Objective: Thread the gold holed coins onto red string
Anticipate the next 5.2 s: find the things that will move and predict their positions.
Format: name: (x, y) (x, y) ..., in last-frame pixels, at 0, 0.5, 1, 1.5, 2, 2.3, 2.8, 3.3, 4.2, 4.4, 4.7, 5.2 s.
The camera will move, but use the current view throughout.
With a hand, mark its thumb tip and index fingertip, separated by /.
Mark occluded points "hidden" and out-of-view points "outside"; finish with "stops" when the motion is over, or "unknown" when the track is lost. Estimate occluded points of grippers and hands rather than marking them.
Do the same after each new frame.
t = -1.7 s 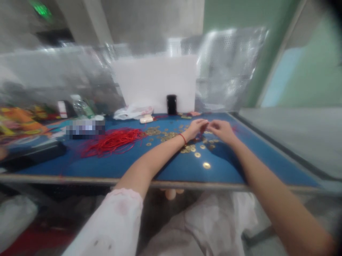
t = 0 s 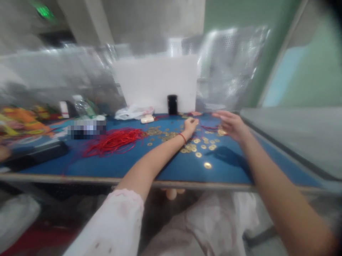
right hand: (221, 118)/(215, 114) (218, 119)/(217, 116) (214, 124)/(215, 123) (215, 132)/(212, 135) (208, 136)/(203, 135) (210, 140)/(207, 140) (205, 145)/(204, 143) (201, 143)/(201, 144) (204, 141)/(202, 142) (207, 140)/(203, 141) (207, 139)/(204, 139) (210, 133)/(209, 133)

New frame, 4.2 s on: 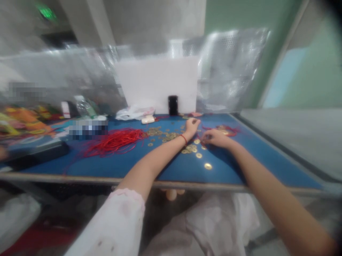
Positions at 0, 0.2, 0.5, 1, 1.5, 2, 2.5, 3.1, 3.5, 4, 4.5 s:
red string with gold coins: (198, 127) (198, 127) (198, 128) (198, 127) (196, 126) (197, 127) (199, 127) (202, 127) (208, 129) stops
left hand: (199, 120)/(199, 123) (199, 120)/(199, 123) (200, 120)/(199, 123) (201, 120)/(199, 122) (198, 119)/(197, 122) (202, 119)/(198, 123) (202, 121)/(200, 123) (205, 122)/(202, 125) (210, 128)/(209, 129) (210, 127)/(208, 129) (211, 130)/(210, 131)
right hand: (204, 142)/(202, 142) (207, 141)/(204, 142) (208, 140)/(204, 140) (210, 134)/(209, 134) (206, 139)/(202, 136) (205, 143)/(202, 143) (202, 143)/(204, 145) (221, 119)/(221, 118) (215, 123)/(215, 123) (213, 128)/(214, 130) (213, 129)/(213, 131)

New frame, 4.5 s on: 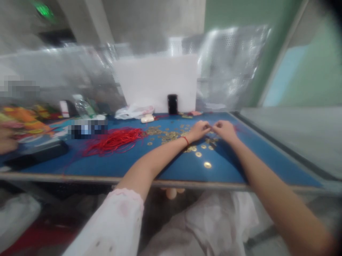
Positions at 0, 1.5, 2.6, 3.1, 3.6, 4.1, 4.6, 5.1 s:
right hand: (213, 127)/(213, 130) (213, 128)/(212, 130) (212, 128)/(212, 129) (209, 128)/(210, 127) (211, 128)/(211, 128) (217, 126)/(219, 125) (241, 117)/(242, 116) (212, 123)/(212, 116)

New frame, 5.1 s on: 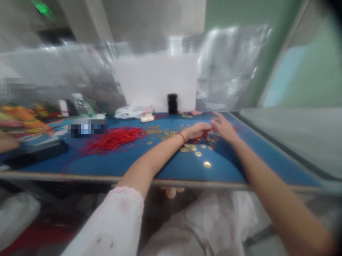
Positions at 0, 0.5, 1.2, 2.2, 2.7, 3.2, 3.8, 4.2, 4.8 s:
red string with gold coins: (209, 132) (207, 130) (207, 130) (210, 128) (209, 127) (211, 130) (211, 129) (212, 130) (215, 128)
right hand: (212, 122)/(212, 116) (209, 125)/(210, 130) (210, 127)/(210, 132) (216, 122)/(215, 126) (226, 119)/(225, 124) (216, 122)/(216, 127) (216, 120)/(215, 118) (211, 125)/(212, 129) (215, 126)/(217, 127)

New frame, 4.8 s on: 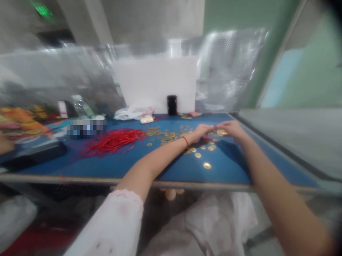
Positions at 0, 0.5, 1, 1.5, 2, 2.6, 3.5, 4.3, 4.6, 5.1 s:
left hand: (218, 126)/(214, 132) (213, 124)/(212, 130) (210, 121)/(210, 123) (214, 128)/(213, 126) (212, 127)/(213, 126) (213, 126)/(211, 126) stops
right hand: (215, 127)/(217, 128) (224, 118)/(223, 121) (212, 126)/(214, 129) (212, 126)/(214, 128) (210, 127)/(213, 130) (213, 128)/(213, 130) (214, 128)/(212, 130) (214, 128)/(215, 131) (214, 130)/(213, 130) (214, 129)/(212, 131)

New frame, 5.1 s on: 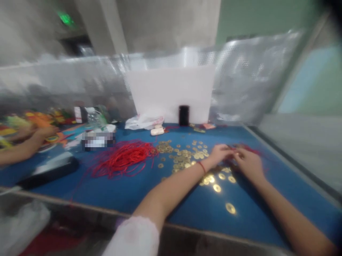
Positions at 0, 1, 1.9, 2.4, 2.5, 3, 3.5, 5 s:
red string with gold coins: (234, 152) (226, 149) stops
left hand: (237, 152)/(232, 152) (228, 146)/(225, 147) (228, 147)/(227, 148) (229, 145)/(228, 148) (228, 144)/(227, 147) (230, 148)/(229, 147) (228, 145)/(229, 145) (228, 142)/(226, 145)
right hand: (235, 153)/(232, 153) (227, 148)/(225, 148) (226, 145)/(226, 147) (228, 144)/(229, 147) (227, 145)/(228, 148) (227, 145)/(228, 148) (227, 145)/(228, 147) (226, 145)/(226, 149)

